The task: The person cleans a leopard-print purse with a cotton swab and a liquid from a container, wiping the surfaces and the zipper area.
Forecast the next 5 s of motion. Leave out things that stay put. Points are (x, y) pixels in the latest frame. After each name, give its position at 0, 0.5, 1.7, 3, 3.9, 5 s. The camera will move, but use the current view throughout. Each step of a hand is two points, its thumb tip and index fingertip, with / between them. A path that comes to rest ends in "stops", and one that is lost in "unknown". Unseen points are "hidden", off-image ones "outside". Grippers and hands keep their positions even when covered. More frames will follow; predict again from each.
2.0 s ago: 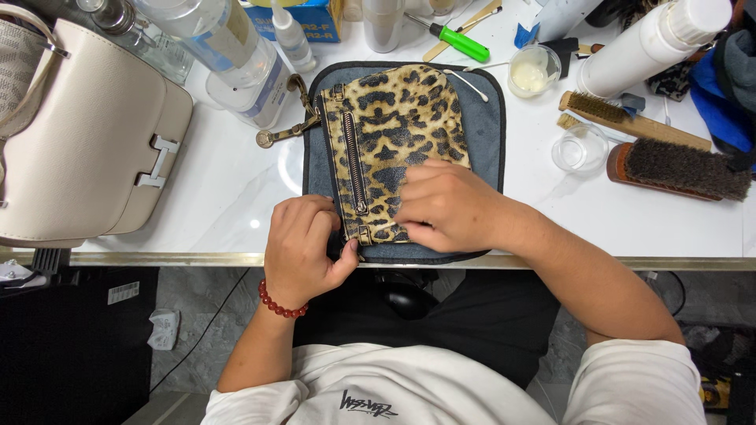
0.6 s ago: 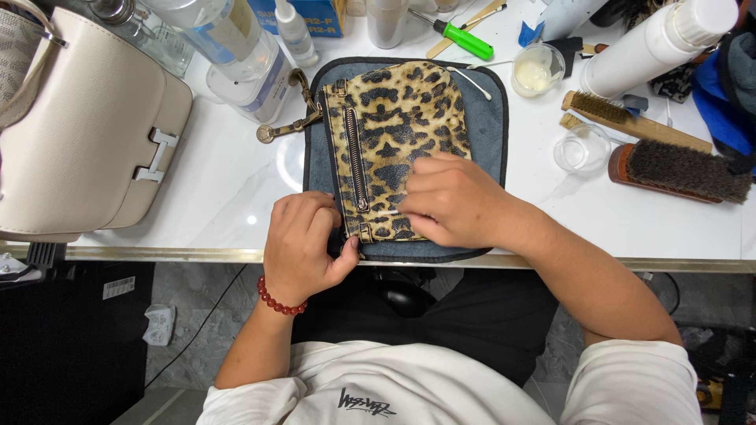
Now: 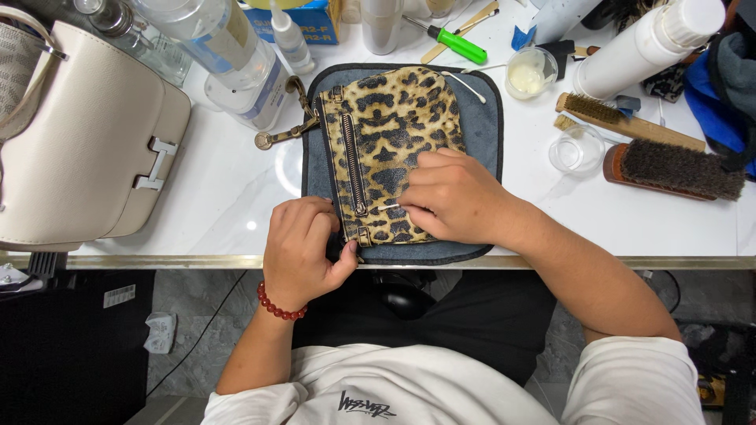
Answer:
white cotton swab: (393, 205) (391, 227) (391, 233) (394, 232) (395, 226) (406, 219)
right hand: (410, 212)/(407, 206) (408, 233)/(406, 229) (409, 234)/(407, 229) (411, 231)/(409, 228) (411, 227)/(409, 221) (423, 215)/(419, 212)

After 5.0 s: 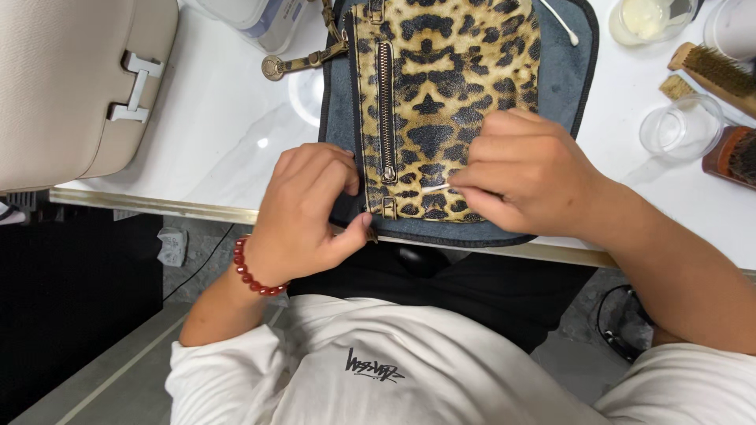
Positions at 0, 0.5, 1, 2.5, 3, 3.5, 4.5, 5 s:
white cotton swab: (444, 187) (434, 193) (420, 192) (437, 163) (433, 144) (492, 104) outside outside
left hand: (365, 220)/(346, 191) (353, 141)/(337, 146) (353, 169)/(344, 155) (349, 169)/(339, 155) (348, 169)/(339, 153) (343, 166)/(334, 150) (343, 138)/(337, 129) (358, 124)/(340, 123)
right hand: (466, 184)/(462, 180) (453, 198)/(454, 189) (437, 201)/(429, 191) (454, 184)/(448, 173) (447, 163)/(440, 151) (505, 113)/(501, 107) outside outside

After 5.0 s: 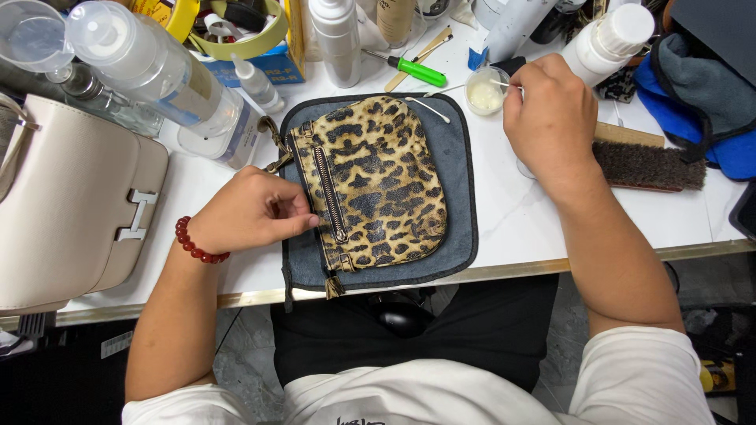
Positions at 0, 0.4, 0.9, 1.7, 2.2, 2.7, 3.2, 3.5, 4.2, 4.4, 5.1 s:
white cotton swab: (506, 85) (499, 82) (485, 91) hidden hidden (492, 93) (468, 121) (426, 191) (415, 209) stops
left hand: (313, 223)/(300, 224) (316, 224)/(304, 222) (319, 221)/(307, 216) (321, 221)/(312, 214) (321, 222)/(313, 213) (320, 224)/(307, 217) (319, 219)/(298, 222) stops
right hand: (515, 93)/(515, 90) (512, 87)/(512, 83) (497, 92)/(498, 89) (479, 96)/(486, 96) (483, 97)/(493, 102) (492, 96)/(499, 100) (477, 118)/(481, 121) (439, 185)/(435, 180) (431, 218)/(434, 216) (433, 210)/(426, 209) (429, 222)/(427, 221)

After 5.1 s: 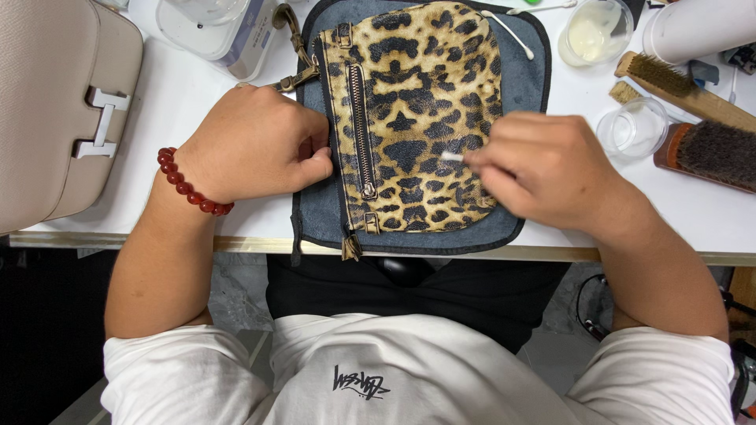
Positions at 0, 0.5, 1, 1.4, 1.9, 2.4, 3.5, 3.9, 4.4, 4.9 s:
white cotton swab: (461, 158) (442, 167) (471, 139) (475, 156) (472, 151) (456, 160) (444, 189) (461, 164) (460, 176) (474, 158)
right hand: (481, 177)/(478, 176) (465, 173)/(463, 172) (491, 142)/(490, 136) (498, 160)/(490, 159) (492, 161)/(488, 159) (482, 160)/(478, 158) (471, 186)/(464, 185) (483, 176)/(476, 176) (481, 187)/(478, 186) (496, 163)/(489, 158)

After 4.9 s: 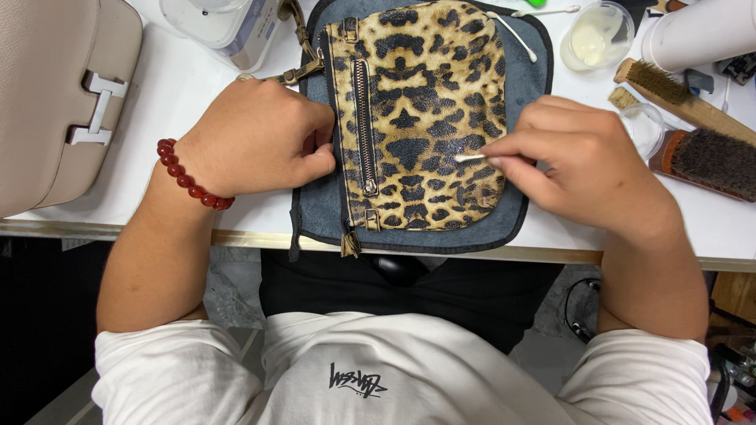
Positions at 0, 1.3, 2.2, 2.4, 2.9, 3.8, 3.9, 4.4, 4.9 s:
white cotton swab: (477, 157) (467, 163) (468, 141) (452, 169) (454, 157) (449, 180) (450, 180) (452, 174) (447, 184)
right hand: (499, 162)/(492, 157) (490, 166)/(485, 161) (488, 150)/(491, 147) (469, 184)/(470, 180) (479, 162)/(477, 154) (467, 183)/(467, 181) (466, 183)/(467, 178) (466, 176)/(467, 175) (464, 180)/(474, 180)

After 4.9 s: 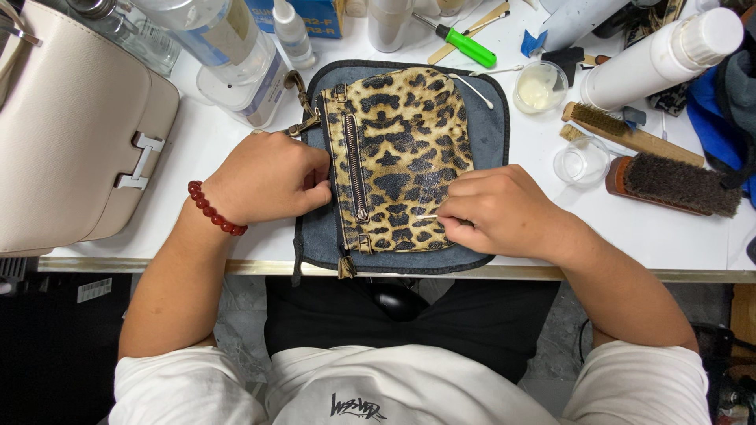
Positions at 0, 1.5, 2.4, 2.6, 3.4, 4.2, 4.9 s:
white cotton swab: (432, 218) (436, 210) (440, 199) (437, 200) (429, 231) (434, 221) (437, 232)
right hand: (447, 215)/(455, 214) (456, 216)/(449, 209) (460, 205)/(460, 200) (451, 212)/(447, 208) (445, 237)/(443, 234) (446, 230)/(445, 226) (451, 238)/(452, 236)

